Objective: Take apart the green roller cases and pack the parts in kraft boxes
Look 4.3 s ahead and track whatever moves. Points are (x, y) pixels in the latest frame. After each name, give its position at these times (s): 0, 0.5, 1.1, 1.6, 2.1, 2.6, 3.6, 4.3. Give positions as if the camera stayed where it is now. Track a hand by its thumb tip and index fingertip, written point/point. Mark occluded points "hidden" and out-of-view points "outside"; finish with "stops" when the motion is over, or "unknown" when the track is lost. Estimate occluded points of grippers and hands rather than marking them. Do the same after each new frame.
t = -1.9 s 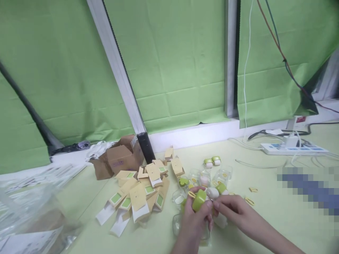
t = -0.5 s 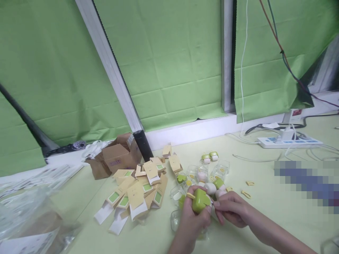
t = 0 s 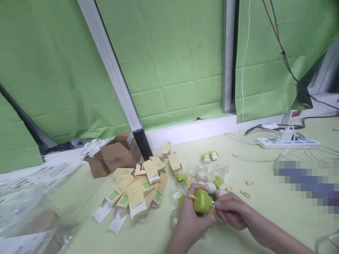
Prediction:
red-handled metal pry tool: (214, 202) (224, 201) (228, 198) (226, 205) (229, 183) (231, 183) hidden (225, 199)
green roller case: (202, 201) (201, 191) (205, 198) (208, 202) (196, 185) hidden hidden hidden
green roller case: (218, 183) (218, 183) (218, 183) (218, 183) (218, 182) (211, 183) (201, 197) (201, 190)
white roller: hidden (213, 195) (235, 180) stops
left hand: (215, 214)/(209, 196) (205, 191)/(194, 179) (214, 201)/(204, 195) (217, 208)/(210, 196) (196, 191)/(197, 178) (208, 189)/(197, 175) (212, 202)/(202, 188) (204, 187)/(201, 181)
right hand: (213, 202)/(227, 222) (206, 203)/(202, 186) (211, 200)/(214, 206) (216, 210)/(220, 217) (227, 181)/(216, 176) (216, 186)/(211, 181) (211, 196)/(220, 219) (204, 202)/(207, 197)

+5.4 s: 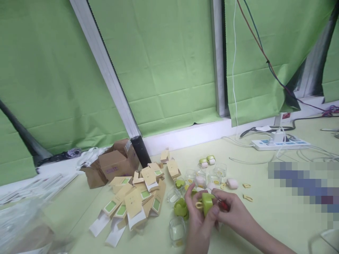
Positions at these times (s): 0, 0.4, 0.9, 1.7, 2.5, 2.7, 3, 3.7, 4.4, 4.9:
red-handled metal pry tool: (224, 205) (224, 170) hidden hidden hidden hidden (213, 209) (229, 205) (230, 200) (229, 207)
green roller case: (208, 204) (191, 188) hidden hidden hidden hidden hidden hidden hidden hidden
green roller case: (203, 163) (203, 163) (203, 165) (202, 169) (199, 202) (201, 202) (199, 203) (203, 202) (206, 196) (211, 205)
green roller case: (211, 160) (211, 160) (211, 160) (210, 160) (202, 228) (206, 231) (206, 229) (211, 231) (209, 226) (213, 232)
left hand: (212, 204)/(195, 184) (193, 195)/(193, 182) (191, 197)/(190, 185) (209, 176)/(194, 161) (194, 195)/(193, 191) (195, 197)/(194, 190) (202, 203)/(197, 194) (215, 210)/(201, 192) (209, 200)/(197, 189) unknown
right hand: (211, 212)/(217, 212) (218, 169)/(213, 166) (199, 158)/(200, 156) (201, 158)/(202, 159) (214, 200)/(221, 217) unknown

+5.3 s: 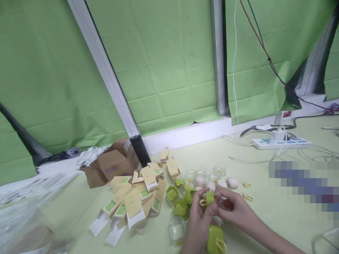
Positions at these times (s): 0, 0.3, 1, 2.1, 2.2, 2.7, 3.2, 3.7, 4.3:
red-handled metal pry tool: (227, 204) (226, 202) (227, 189) hidden hidden (228, 203) (231, 193) (229, 206) hidden
green roller case: (210, 199) (209, 198) (204, 182) stops
green roller case: (216, 240) (216, 240) (213, 213) (202, 192) (202, 191) (202, 188) (204, 193) (208, 200) (211, 198)
left hand: (215, 203)/(209, 189) (212, 201)/(206, 192) (197, 177)/(216, 184) (212, 192)/(200, 188) (214, 194)/(201, 189) (211, 197)/(195, 183) (207, 188)/(196, 181) (217, 207)/(209, 196) (221, 206)/(210, 192)
right hand: (213, 206)/(217, 209) (214, 203)/(217, 205) (211, 184)/(208, 181) (214, 191)/(223, 215) (214, 193)/(220, 217) (209, 198)/(209, 193) (215, 189)/(212, 189) (216, 208)/(227, 214) (214, 205)/(227, 215)

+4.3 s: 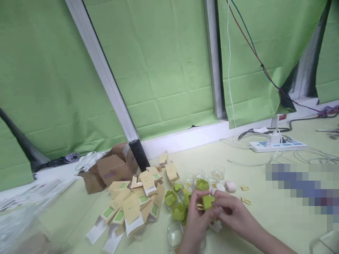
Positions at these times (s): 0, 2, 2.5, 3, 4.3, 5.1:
green case shell: hidden (200, 215) (200, 215) (200, 215) (212, 211) (218, 211)
right hand: (212, 210)/(224, 219) (247, 204)/(238, 203) unknown

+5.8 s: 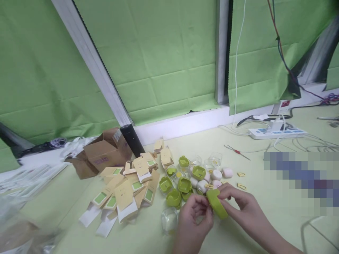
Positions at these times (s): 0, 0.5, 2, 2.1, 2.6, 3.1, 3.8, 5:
green roller case: (199, 172) (199, 172) (199, 172) (199, 172) (199, 172) (199, 172) (199, 172) (184, 182)
green case shell: (217, 203) (241, 222) hidden hidden hidden hidden hidden (258, 218)
green case shell: hidden hidden (209, 197) (210, 196) (208, 198) (212, 200) (218, 214) (265, 194)
left hand: (216, 208)/(210, 208) (215, 226)/(222, 217) (200, 197)/(208, 195) (199, 197)/(206, 190) (201, 195)/(209, 198) (211, 202)/(210, 211) (216, 216)/(203, 214) (187, 193)/(179, 174)
right hand: (218, 198)/(219, 205) (243, 233)/(228, 209) (216, 197)/(212, 201) (218, 196)/(213, 201) (213, 199)/(208, 202) (215, 199)/(214, 207) (219, 227)/(208, 207) (231, 164)/(235, 164)

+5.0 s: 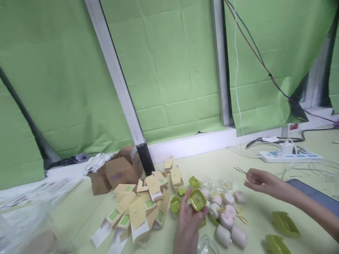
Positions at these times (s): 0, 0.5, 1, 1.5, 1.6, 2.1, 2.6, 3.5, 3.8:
green roller case: (197, 200) (213, 214) (216, 219) (217, 232) (217, 235) (247, 179) (248, 183) (250, 193) (250, 193)
green case shell: (199, 214) (199, 214) (199, 214) (199, 214) (199, 214) (199, 214) (198, 217) (211, 218) (214, 219)
green case shell: (186, 220) (186, 220) (186, 220) (186, 220) (186, 220) (189, 216) (163, 234) stops
yellow loop strap: hidden hidden hidden hidden hidden (222, 208) (222, 208) (229, 197) (219, 211)
left hand: (200, 210)/(191, 192) (213, 225)/(207, 207) (218, 231)/(214, 218) unknown
right hand: (243, 186)/(248, 187) (217, 215)/(217, 215) (219, 218)/(220, 229) (226, 250)/(209, 207) (227, 253)/(207, 220) (242, 187)/(240, 175) (228, 198)/(229, 199) (225, 199)/(225, 201) (221, 215)/(223, 214)

